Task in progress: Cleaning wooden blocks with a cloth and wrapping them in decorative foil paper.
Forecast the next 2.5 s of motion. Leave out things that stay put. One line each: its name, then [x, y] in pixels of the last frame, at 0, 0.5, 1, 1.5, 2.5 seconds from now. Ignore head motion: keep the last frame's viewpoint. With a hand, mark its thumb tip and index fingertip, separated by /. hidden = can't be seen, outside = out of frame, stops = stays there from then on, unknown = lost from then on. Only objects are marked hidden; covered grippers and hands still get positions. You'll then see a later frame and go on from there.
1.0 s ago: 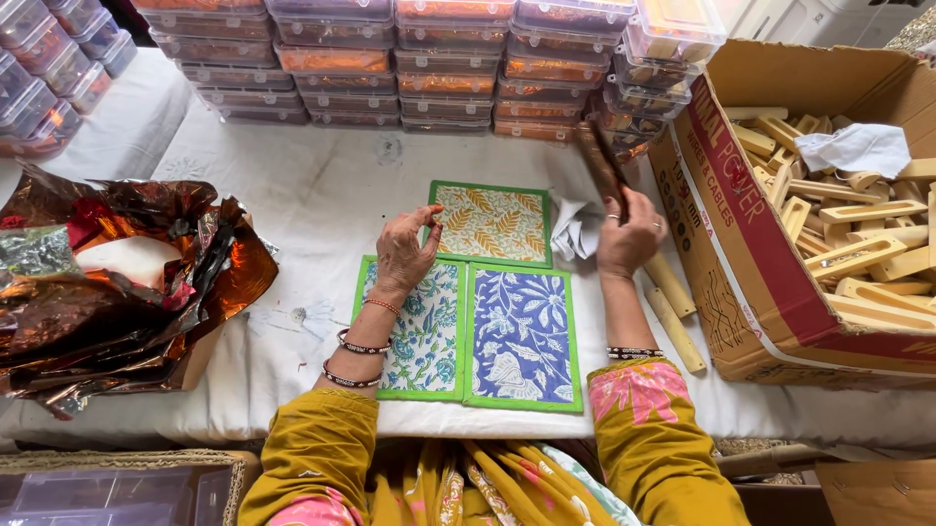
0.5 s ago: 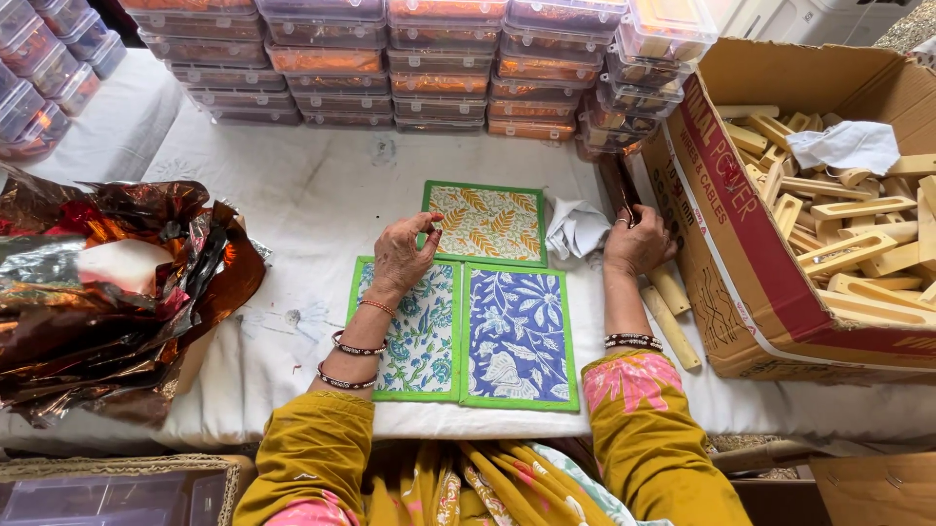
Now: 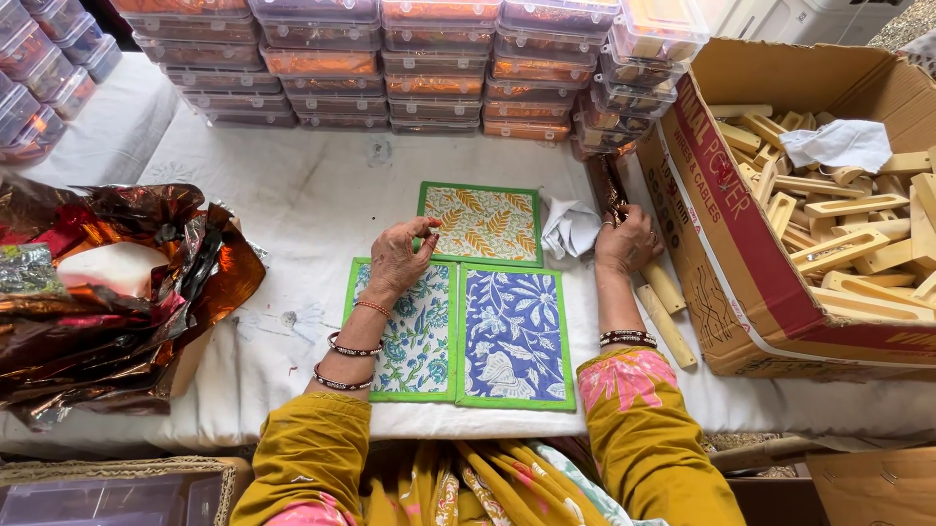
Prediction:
right hand: [608, 216]/[623, 208] [612, 213]/[628, 209] [609, 216]/[628, 209] [612, 207]/[625, 201] [569, 259]/[577, 241]

